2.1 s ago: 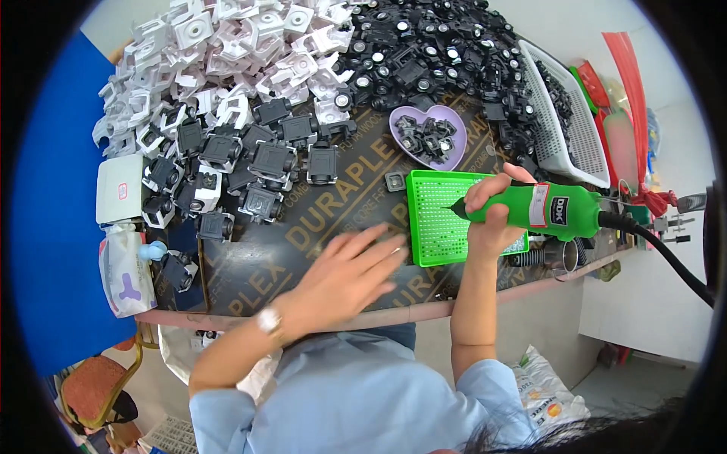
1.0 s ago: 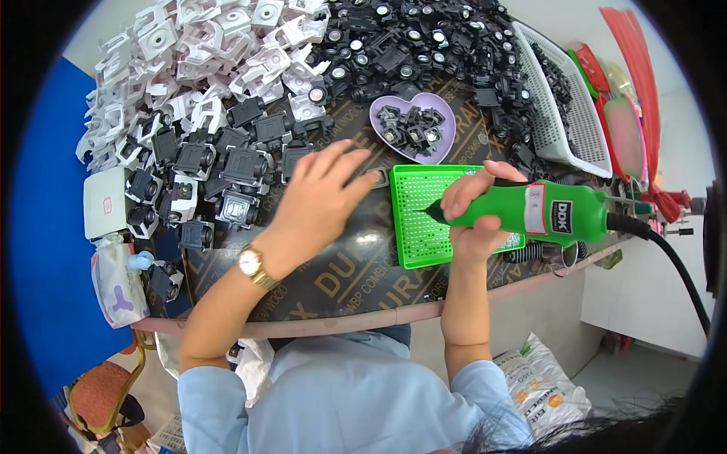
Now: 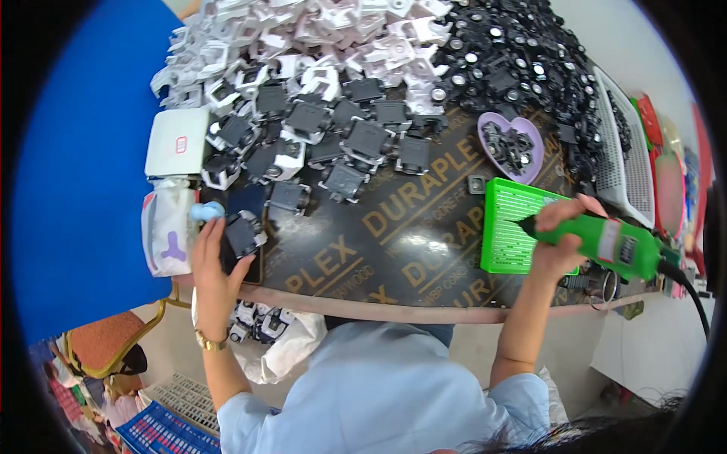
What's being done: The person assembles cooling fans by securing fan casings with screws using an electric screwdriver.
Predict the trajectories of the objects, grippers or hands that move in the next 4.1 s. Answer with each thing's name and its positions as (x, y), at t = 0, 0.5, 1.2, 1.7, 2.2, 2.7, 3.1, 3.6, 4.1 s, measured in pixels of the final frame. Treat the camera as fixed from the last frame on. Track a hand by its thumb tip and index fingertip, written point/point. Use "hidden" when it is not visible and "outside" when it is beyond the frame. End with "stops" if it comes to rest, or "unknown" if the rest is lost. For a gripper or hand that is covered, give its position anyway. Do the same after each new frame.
green electric screwdriver: (596, 238) (606, 273) (595, 274) (592, 273) (556, 208) (516, 194) (531, 187) (514, 179) (591, 222)
black and white plastic assembly: (244, 234) (361, 244) (386, 250) (401, 242) (426, 226) (428, 226) (430, 226) (427, 227) (416, 210)
left hand: (245, 260)/(221, 222) (364, 273)/(345, 232) (374, 267)/(381, 240) (380, 262)/(394, 244) (411, 244)/(432, 223) (412, 243)/(431, 223) (414, 243)/(435, 222) (417, 246)/(437, 223) (402, 233)/(422, 203)
right hand: (572, 244)/(583, 193) (611, 305)/(610, 226) (591, 306)/(595, 229) (580, 306)/(583, 222) (519, 230)/(510, 148) (460, 217)/(467, 152) (477, 183)/(488, 162) (452, 185)/(481, 141) (571, 233)/(570, 176)

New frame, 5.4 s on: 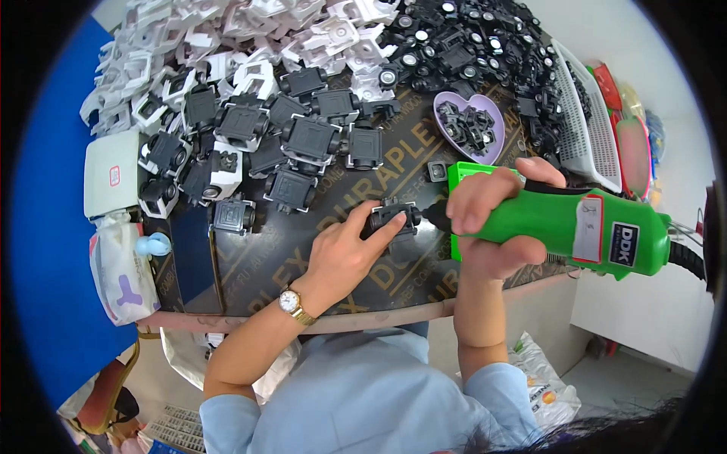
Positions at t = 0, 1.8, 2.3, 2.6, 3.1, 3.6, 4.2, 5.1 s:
green electric screwdriver: (559, 225) (485, 197) (568, 211) (563, 210) (591, 246) (541, 221) (519, 199) (589, 238)
black and white plastic assembly: (392, 220) (398, 226) (386, 221) (388, 221) (389, 224) (393, 221) (397, 220) (377, 214)
left hand: (376, 243)/(400, 222) (382, 248)/(411, 232) (370, 246)/(390, 216) (373, 248)/(391, 217) (382, 252)/(390, 218) (387, 250)/(391, 218) (390, 249)/(398, 221) (370, 247)/(382, 212)
right hand: (549, 279)/(521, 150) (399, 222)/(432, 142) (549, 225)/(542, 163) (532, 223)/(531, 170) (567, 261)/(569, 182) (500, 260)/(489, 152) (475, 220)/(471, 166) (587, 279)/(582, 185)

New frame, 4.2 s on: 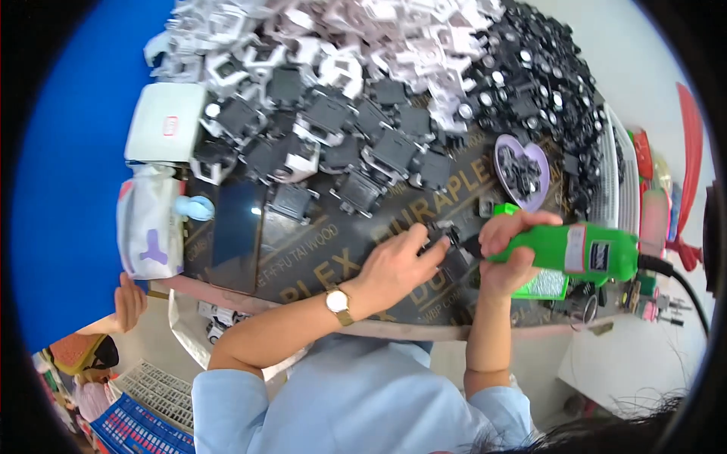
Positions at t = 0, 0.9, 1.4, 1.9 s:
green electric screwdriver: (562, 250) (604, 293) (588, 286) (586, 281)
black and white plastic assembly: (444, 243) (426, 232) stops
left hand: (430, 268)/(445, 244) (411, 262)/(432, 232) (412, 265)/(433, 233) (415, 266)/(433, 233)
right hand: (527, 259)/(528, 212) (597, 326)/(608, 248) (572, 315)/(582, 238) (572, 309)/(581, 240)

